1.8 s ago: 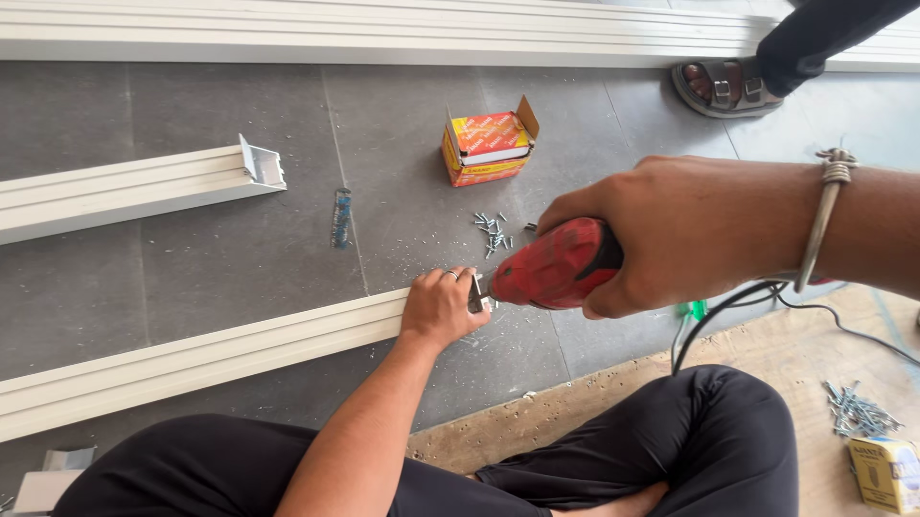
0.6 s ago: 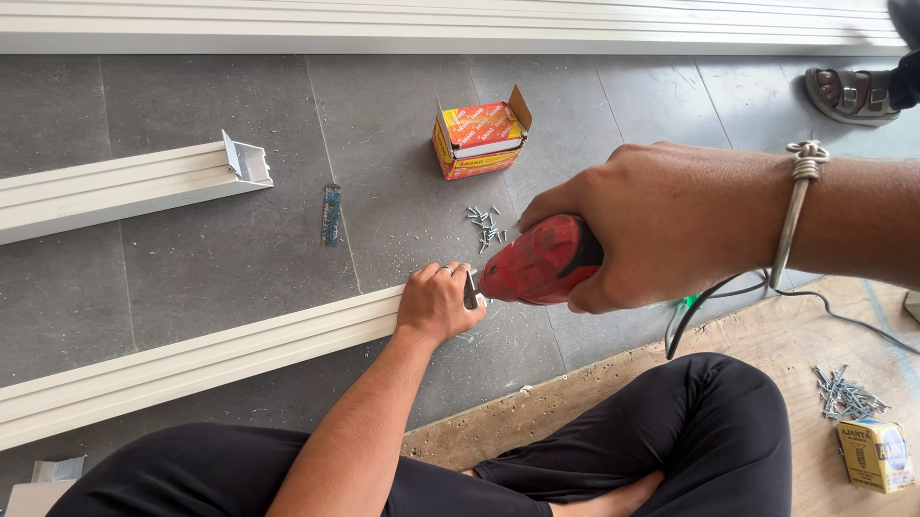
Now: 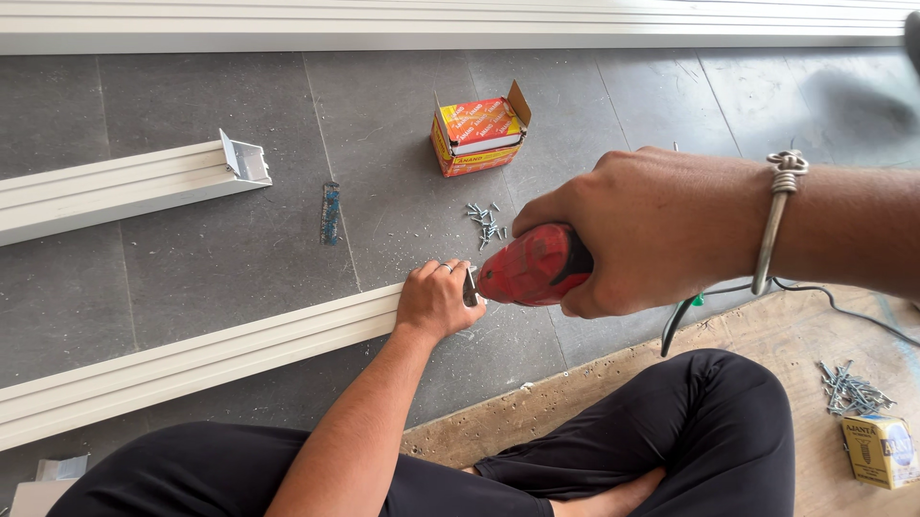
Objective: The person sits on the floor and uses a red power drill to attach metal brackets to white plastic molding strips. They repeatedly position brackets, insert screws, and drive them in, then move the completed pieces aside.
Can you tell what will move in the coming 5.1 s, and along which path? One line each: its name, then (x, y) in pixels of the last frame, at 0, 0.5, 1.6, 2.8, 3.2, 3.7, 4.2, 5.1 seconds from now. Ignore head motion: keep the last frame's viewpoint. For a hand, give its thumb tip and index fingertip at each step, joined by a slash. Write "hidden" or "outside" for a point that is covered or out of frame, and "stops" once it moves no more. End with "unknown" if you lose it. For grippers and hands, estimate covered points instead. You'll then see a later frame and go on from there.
red power drill: (532, 267) (549, 275) outside stops
white molding strip with bracket: (230, 358) (260, 355) outside outside outside outside (492, 421) (556, 425)
long white molding strip: (460, 32) (460, 32) (460, 32) (460, 32) (460, 32) (460, 32) (460, 32) (547, 88)
flat metal file: hidden hidden (712, 263) (712, 263) (712, 263) (684, 274) (821, 316) (907, 403)
left hand: (478, 301)/(463, 265) (502, 305)/(486, 265) (523, 317)/(447, 301) outside outside (708, 417)/(596, 414) (661, 368)/(569, 371) (688, 341)/(642, 280)
right hand: (578, 309)/(537, 263) (602, 307)/(566, 271) (760, 309)/(765, 296) outside outside (894, 313)/(867, 272) outside (837, 111)/(850, 71)

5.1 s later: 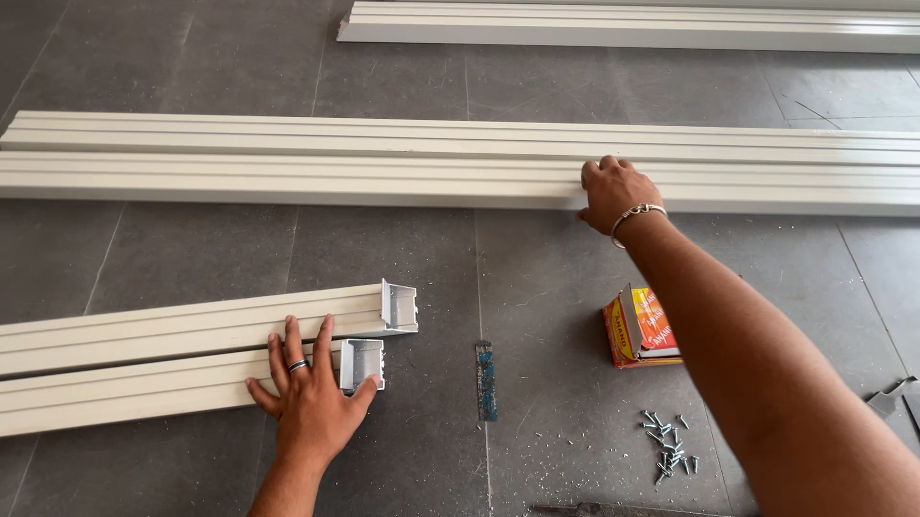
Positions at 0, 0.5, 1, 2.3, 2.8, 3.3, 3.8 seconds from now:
white molding strip with bracket: (180, 388) (159, 390) hidden hidden hidden hidden hidden
long white molding strip: (489, 184) (471, 223) outside outside outside outside outside
left hand: (376, 382)/(328, 319) (373, 370)/(329, 316) (426, 406)/(454, 346) outside outside outside outside
right hand: (578, 219)/(593, 188) (614, 250)/(608, 191) (582, 452)/(550, 324) outside outside outside outside

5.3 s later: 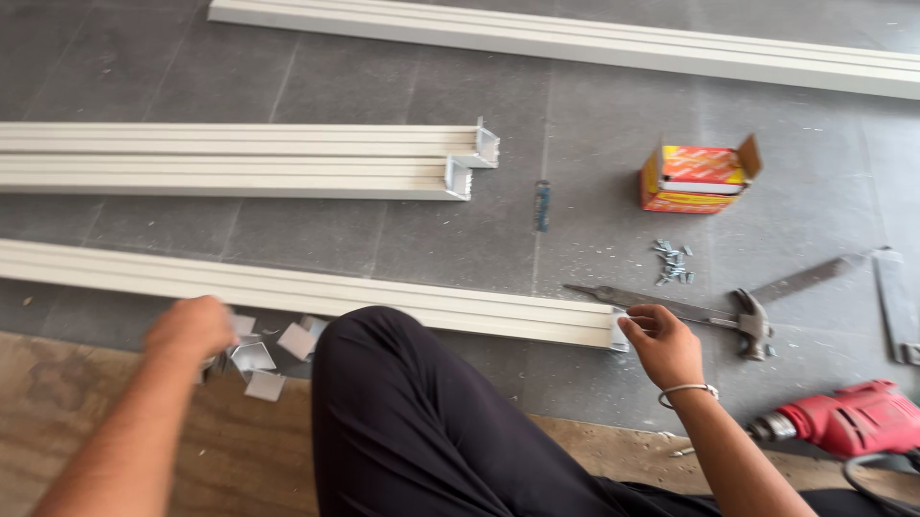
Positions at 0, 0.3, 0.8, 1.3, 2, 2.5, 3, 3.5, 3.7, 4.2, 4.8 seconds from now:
metal angle bracket: hidden (244, 339) (221, 344) (263, 325) hidden hidden hidden hidden hidden hidden hidden
metal angle bracket: hidden hidden hidden hidden hidden hidden hidden (453, 266) (596, 308) (601, 315) (615, 313)
left hand: (235, 340)/(227, 328) (252, 352)/(242, 319) (221, 349)/(190, 354) (238, 343)/(227, 339) (310, 327)/(282, 289) (297, 330)/(282, 334) (249, 346)/(252, 348) (418, 267)/(426, 248) (575, 299)/(576, 289) (582, 319)/(585, 311) (593, 312)/(576, 308)
right hand: (622, 320)/(631, 312) (631, 323)/(639, 315) (640, 321)/(642, 317) (650, 334)/(656, 328) (641, 326)/(643, 319) (643, 310)/(642, 304) (649, 314)/(646, 310) (634, 294)/(625, 286) (626, 305)/(614, 300) (619, 325)/(619, 315) (631, 319)/(638, 312)

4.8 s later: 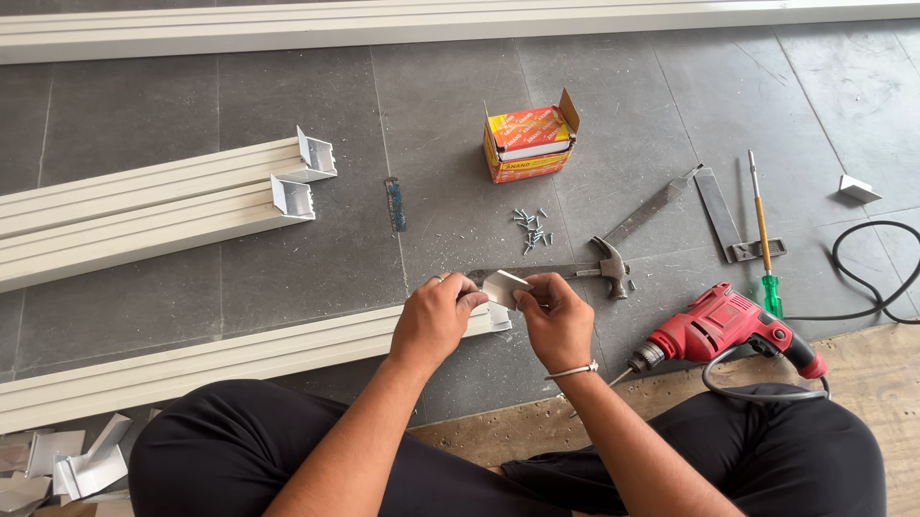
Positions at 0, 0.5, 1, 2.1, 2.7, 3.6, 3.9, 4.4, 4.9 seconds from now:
metal angle bracket: (505, 289) (538, 294) (494, 308) (490, 296) (498, 294) (503, 292) (494, 290) (523, 305) (523, 312)
left hand: (484, 294)/(469, 294) (410, 263)/(388, 234) (490, 306)/(490, 302) (485, 297)/(478, 296) (487, 285)/(495, 283) (488, 284)/(493, 279) (480, 284)/(476, 278) (493, 289)/(500, 298) (501, 305)/(504, 303)
right hand: (519, 290)/(524, 282) (550, 296)/(553, 283) (523, 296)/(516, 295) (557, 308)/(552, 281) (547, 300)/(534, 292) (533, 300)/(541, 303) (576, 274)/(577, 292) (537, 294)/(530, 290) (536, 298)/(527, 293)

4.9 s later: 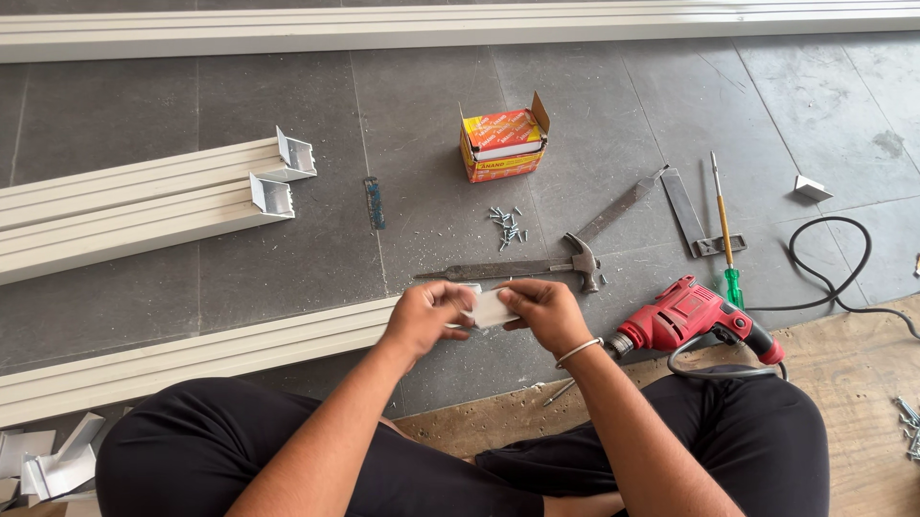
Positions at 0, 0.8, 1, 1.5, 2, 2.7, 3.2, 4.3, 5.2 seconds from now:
long white molding strip: (244, 350) (235, 344) (234, 345) (226, 345) (227, 344) (233, 342) (224, 343) (242, 335) (259, 333)
claw hammer: (581, 263) (581, 263) (581, 263) (581, 263) (581, 263) (581, 263) (581, 263) (581, 263) (649, 264)
flat metal file: (496, 270) (496, 270) (496, 270) (496, 270) (496, 270) (496, 270) (496, 270) (496, 270) (535, 262)
metal angle bracket: (490, 307) (492, 287) (481, 291) (485, 308) (505, 308) (481, 303) (472, 298) (486, 301) (488, 301)
left hand: (470, 300)/(473, 298) (451, 337)/(433, 281) (454, 340)/(434, 284) (450, 336)/(432, 283) (449, 336)/(431, 284) (448, 335)/(432, 282) (449, 339)/(432, 284) (490, 333)/(475, 278) (494, 323)/(474, 280)
right hand: (502, 293)/(495, 290) (494, 292)/(499, 281) (480, 296)/(490, 286) (482, 308)/(492, 303) (507, 307)/(519, 296) (489, 312)/(500, 313) (468, 294)/(476, 295) (500, 295)/(485, 297) (568, 268)/(560, 262)

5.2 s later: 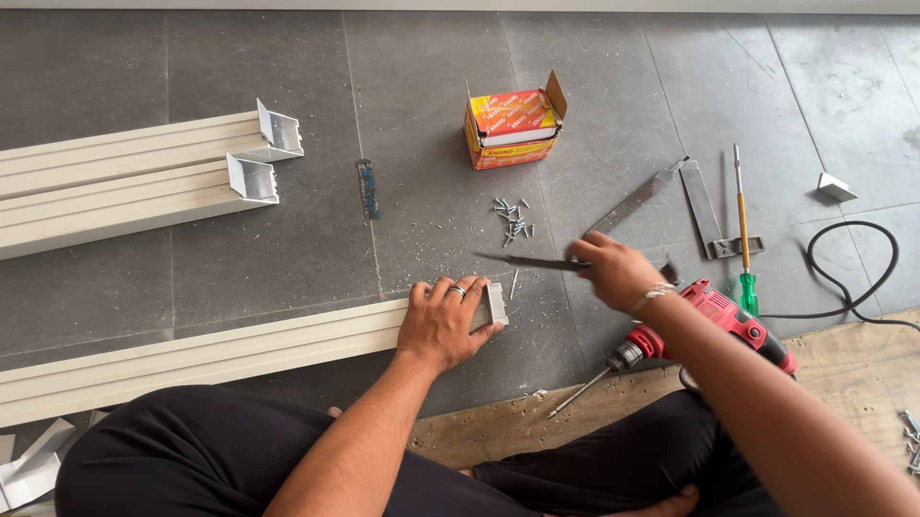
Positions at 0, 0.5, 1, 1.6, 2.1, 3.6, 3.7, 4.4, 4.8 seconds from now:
long white molding strip: (252, 349) (257, 348) (241, 350) (216, 354) (226, 353) (238, 354) (247, 353) (264, 358) (261, 359)
claw hammer: (666, 273) (649, 284) (618, 287) stops
flat metal file: (543, 263) (539, 294) (525, 295) (540, 296) stops
right hand: (578, 272)/(570, 264) (563, 290)/(556, 288) (519, 300)/(511, 287) (503, 322)/(492, 311) (512, 337)/(494, 313) (538, 307)/(532, 290) (535, 372)/(527, 363) (545, 450)/(527, 436) (547, 440)/(530, 437)

